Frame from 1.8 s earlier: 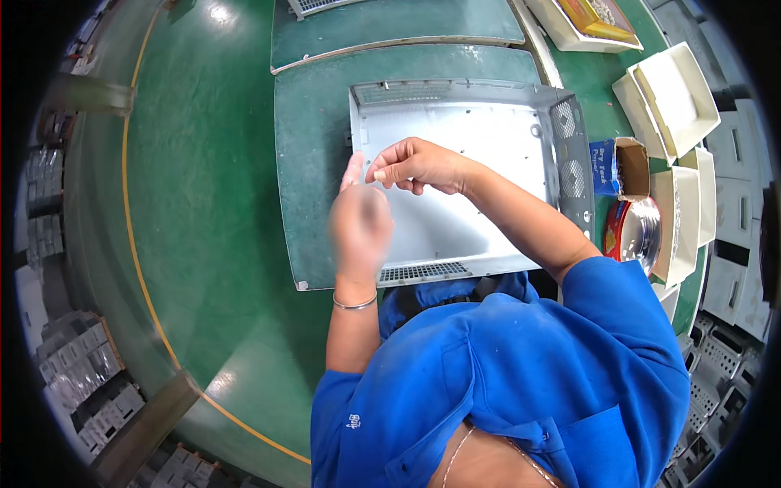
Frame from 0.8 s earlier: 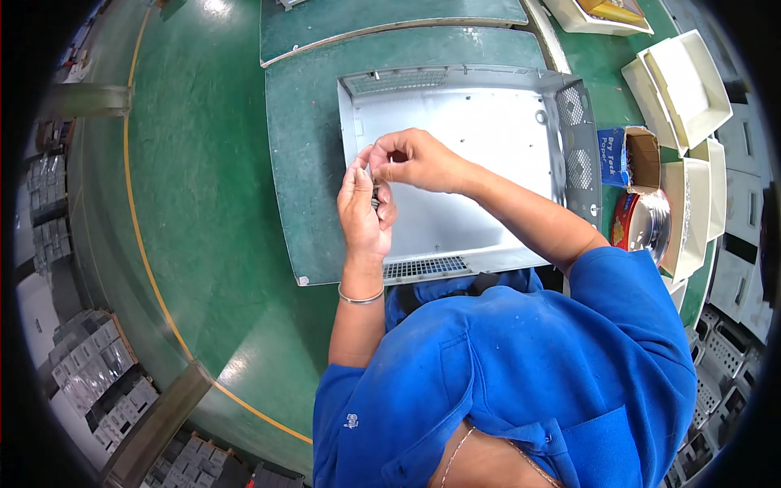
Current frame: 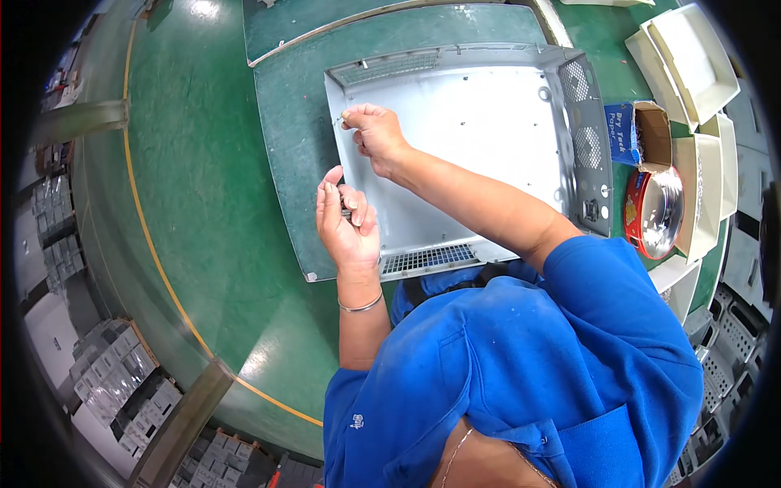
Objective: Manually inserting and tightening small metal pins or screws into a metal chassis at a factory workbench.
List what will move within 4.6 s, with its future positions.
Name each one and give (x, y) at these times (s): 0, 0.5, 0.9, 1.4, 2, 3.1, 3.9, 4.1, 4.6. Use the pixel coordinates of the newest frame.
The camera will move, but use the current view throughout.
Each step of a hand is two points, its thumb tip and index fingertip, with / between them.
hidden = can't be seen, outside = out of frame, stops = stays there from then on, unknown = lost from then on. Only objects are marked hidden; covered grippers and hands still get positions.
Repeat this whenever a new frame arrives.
handful of metal pins: (347, 212) (344, 213) (341, 220) (342, 218) (342, 216) hidden (323, 279) (329, 280) (335, 278)
small metal pin: hidden hidden hidden hidden hidden hidden (374, 218) (364, 219) (359, 222)
right hand: (345, 116)/(346, 118) (345, 119)/(346, 124) (386, 101)/(383, 93) (375, 100)/(375, 98) (344, 120)/(346, 118) (345, 129)/(350, 139) (377, 212)/(372, 214) (370, 220)/(366, 217) (363, 218)/(365, 219)

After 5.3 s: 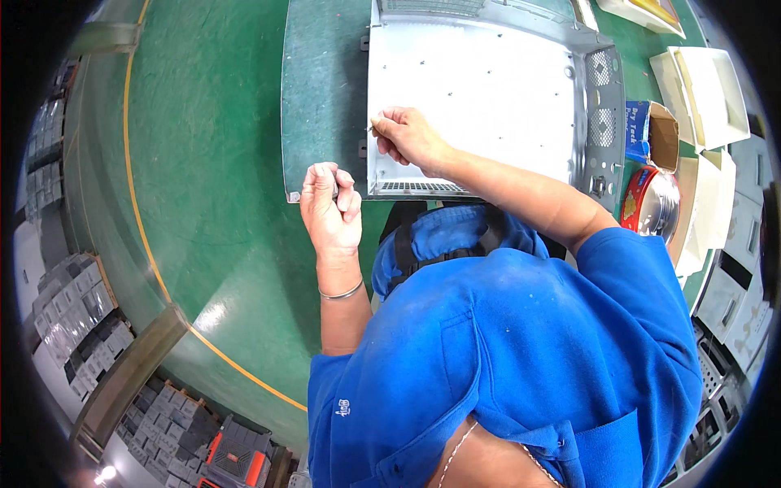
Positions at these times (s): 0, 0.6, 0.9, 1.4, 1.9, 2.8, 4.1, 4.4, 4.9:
handful of metal pins: (334, 193) (355, 186) (367, 182) (332, 186) (336, 181) (345, 186) hidden (447, 169) (446, 173)
small metal pin: hidden (354, 161) (367, 157) (405, 182) (411, 188) (403, 190) hidden hidden hidden
small metal pin: hidden hidden hidden hidden hidden (341, 157) (505, 165) (500, 196) (500, 198)
left hand: (314, 168)/(331, 166) (329, 155)/(352, 164) (341, 146)/(368, 159) (318, 163)/(337, 153) (321, 159)/(343, 143) (331, 159)/(348, 140) (466, 137)/(474, 168) (447, 133)/(464, 155) (452, 145)/(470, 146)
right hand: (374, 121)/(376, 139) (371, 154)/(370, 150) (374, 152)/(371, 151) (414, 180)/(414, 184) (418, 184)/(418, 189) (407, 189)/(421, 191) (511, 167)/(507, 165) (509, 193)/(506, 190) (507, 194)/(505, 192)

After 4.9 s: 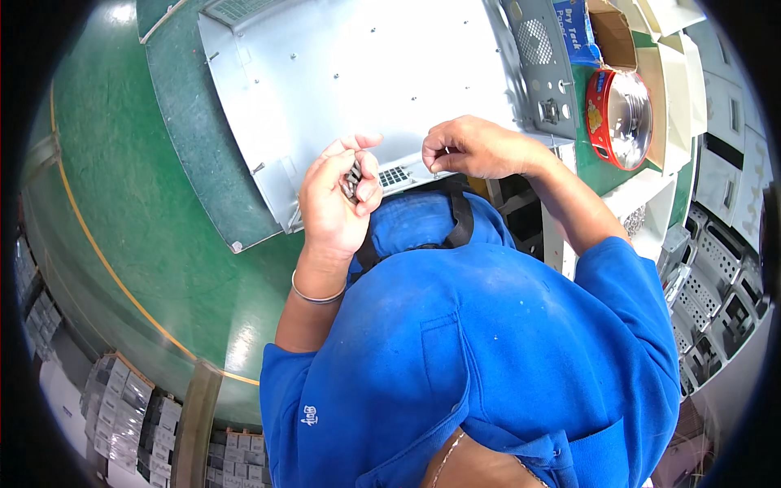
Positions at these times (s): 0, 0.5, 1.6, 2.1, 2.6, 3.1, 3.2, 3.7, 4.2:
handful of metal pins: (351, 182) hidden (427, 174) (398, 176) (368, 178) (369, 157) (370, 152) (374, 160) (372, 150)
small metal pin: hidden hidden (440, 148) (417, 119) (404, 39) (442, 29) (438, 33) (410, 118) hidden
left hand: (344, 149)/(369, 136) (348, 147)/(366, 144) (433, 126)/(445, 111) (404, 115)/(414, 100) (352, 141)/(367, 129) (347, 128)/(370, 118) (349, 123)/(372, 108) (359, 127)/(382, 116) (328, 114)/(384, 99)
right hand: (438, 167)/(436, 164) (421, 179)/(431, 165) (451, 141)/(446, 146) (421, 104)/(420, 112) (405, 38)/(400, 33) (448, 33)/(436, 28) (445, 39)/(434, 32) (423, 116)/(417, 112) (415, 140)/(405, 127)

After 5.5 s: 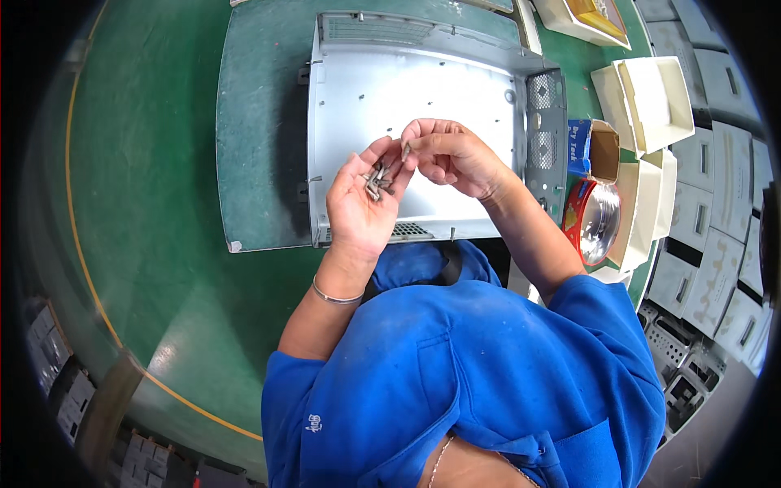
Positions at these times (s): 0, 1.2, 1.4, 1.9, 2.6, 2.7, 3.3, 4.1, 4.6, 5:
handful of metal pins: (377, 182) (371, 213) (368, 213) (369, 212) (372, 212) (373, 212) (368, 217) (362, 190) (393, 186) (390, 190)
small metal pin: (405, 152) (349, 55) (347, 55) (327, 48) (325, 49) (325, 49) (327, 49) hidden hidden hidden
small metal pin: hidden hidden hidden hidden hidden hidden hidden (360, 181) (443, 98) (448, 62)
left hand: (354, 156)/(386, 141) (357, 195)/(373, 191) (355, 196)/(370, 191) (357, 195)/(372, 191) (361, 193)/(375, 192) (361, 194)/(375, 192) (354, 200)/(369, 195) (331, 164)/(365, 140) (380, 161)/(403, 149) (378, 169)/(397, 155)
right hand: (415, 141)/(410, 145) (336, 51)/(334, 49) (338, 51)/(333, 49) (328, 52)/(330, 49) (334, 56)/(332, 52) (333, 57)/(333, 54) (333, 53)/(333, 51) (379, 180)/(373, 171) (440, 119)/(438, 117) (450, 63)/(448, 63)

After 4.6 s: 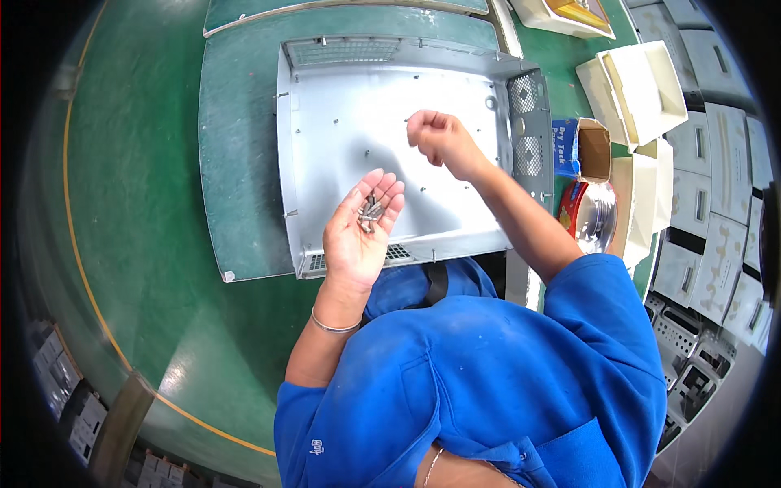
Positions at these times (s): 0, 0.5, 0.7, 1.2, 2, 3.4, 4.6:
small metal pin: (408, 121) (422, 75) (418, 72) (422, 74) hidden (418, 76) (418, 76)
right hand: (414, 139)/(412, 136) (426, 75)/(424, 75) (424, 74)/(422, 69) (427, 75)/(426, 72) (406, 85)/(413, 86) (502, 86)/(500, 82) (476, 83)/(483, 86)

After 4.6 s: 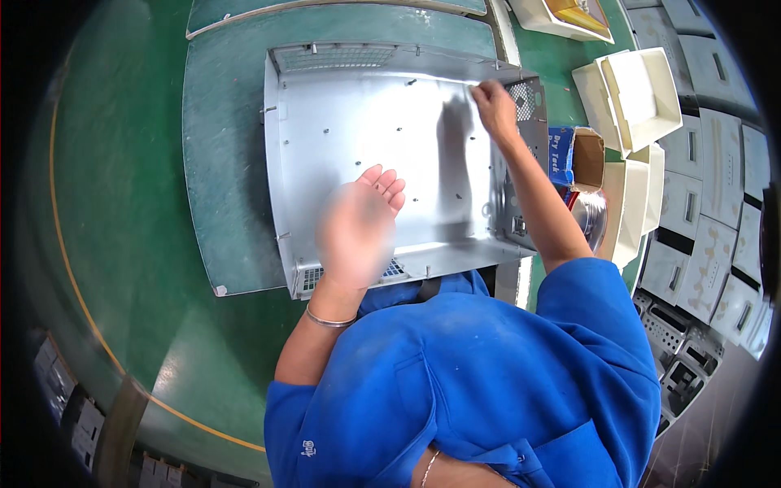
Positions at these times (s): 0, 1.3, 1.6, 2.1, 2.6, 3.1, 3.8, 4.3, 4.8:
small metal pin: hidden hidden hidden hidden hidden hidden (473, 160) (492, 160) (492, 162)
left hand: (356, 187)/(379, 171) (378, 200)/(398, 187) (378, 200)/(399, 187) (375, 198)/(396, 186) (372, 195)/(395, 183) (372, 192)/(405, 179) (389, 198)/(415, 189) (386, 203)/(409, 191) unknown
right hand: (471, 87)/(478, 91) (484, 133)/(480, 129) (483, 135)/(481, 128) (477, 132)/(478, 126) (473, 136)/(479, 136) (472, 135)/(481, 130) (471, 171)/(469, 167) (497, 160)/(498, 156) (493, 159)/(498, 162)

